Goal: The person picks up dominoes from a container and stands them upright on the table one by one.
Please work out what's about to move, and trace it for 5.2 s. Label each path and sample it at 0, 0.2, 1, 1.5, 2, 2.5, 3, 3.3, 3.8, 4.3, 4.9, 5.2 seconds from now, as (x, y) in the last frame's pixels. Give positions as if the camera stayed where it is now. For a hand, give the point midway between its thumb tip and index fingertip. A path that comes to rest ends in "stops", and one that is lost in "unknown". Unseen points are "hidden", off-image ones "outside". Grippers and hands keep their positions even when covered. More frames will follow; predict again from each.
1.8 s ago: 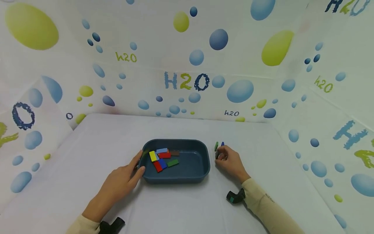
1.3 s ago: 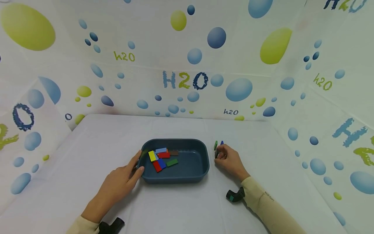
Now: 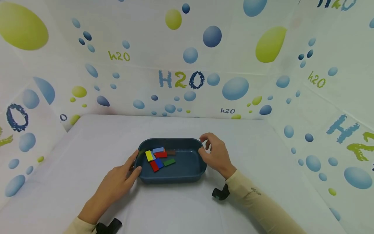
green domino: (169, 162) (169, 162) (169, 162) (169, 162) (169, 164) (170, 161) (171, 159) (173, 156) (182, 151) (193, 148) (204, 144) (209, 144)
right hand: (196, 143) (186, 144) (167, 155) (165, 164) (163, 165) (164, 165) (166, 161) (168, 157) (176, 153) (187, 150) (199, 146) (204, 146)

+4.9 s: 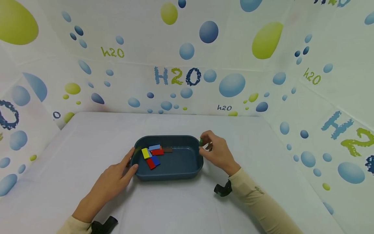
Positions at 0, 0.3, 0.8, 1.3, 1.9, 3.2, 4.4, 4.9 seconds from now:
green domino: (201, 142) (205, 142) (210, 140) (216, 140) (217, 143) (217, 147) stops
right hand: (196, 144) (200, 143) (206, 142) (210, 141) (212, 144) (212, 148) (217, 139) (204, 140)

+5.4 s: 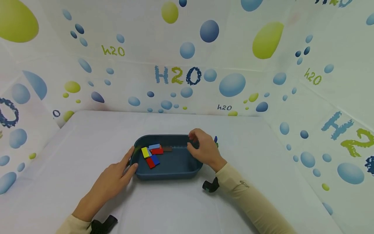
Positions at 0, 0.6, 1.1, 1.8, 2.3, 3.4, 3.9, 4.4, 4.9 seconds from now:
brown domino: (167, 149) (167, 149) (167, 149) (165, 149) (167, 151) (167, 152) (168, 152) (170, 147) (177, 143)
right hand: (184, 140) (169, 143) (161, 147) (160, 150) (162, 153) (163, 156) (163, 157) (164, 152) (171, 146)

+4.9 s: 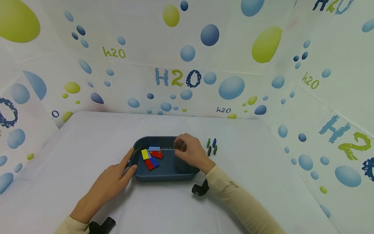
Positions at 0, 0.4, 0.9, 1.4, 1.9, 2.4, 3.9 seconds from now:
brown domino: (177, 145) (186, 142) (194, 143) (200, 145) (205, 148) (208, 151) (211, 156)
right hand: (171, 148) (180, 145) (188, 145) (195, 146) (199, 149) (202, 153) (206, 158)

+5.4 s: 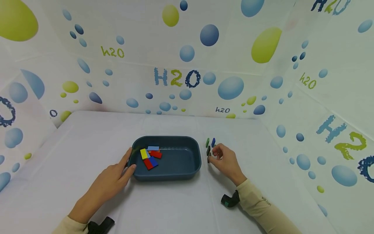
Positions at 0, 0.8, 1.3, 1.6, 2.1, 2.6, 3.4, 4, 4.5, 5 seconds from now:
right hand: (206, 155) (196, 149) (183, 147) (176, 147) (161, 147) (155, 151) (151, 156) stops

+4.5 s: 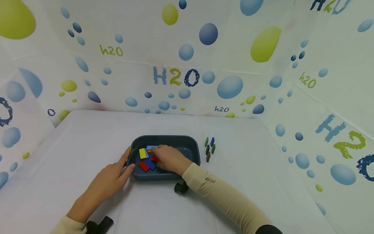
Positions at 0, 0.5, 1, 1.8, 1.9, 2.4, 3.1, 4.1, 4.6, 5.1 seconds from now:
red domino: (154, 158) (155, 157) (156, 157) (159, 155) (160, 154) (164, 151) (174, 148) (181, 146) (188, 142) (200, 143)
right hand: (149, 159) (149, 158) (151, 159) (154, 157) (154, 156) (158, 153) (168, 150) (175, 149) (181, 145) (194, 145)

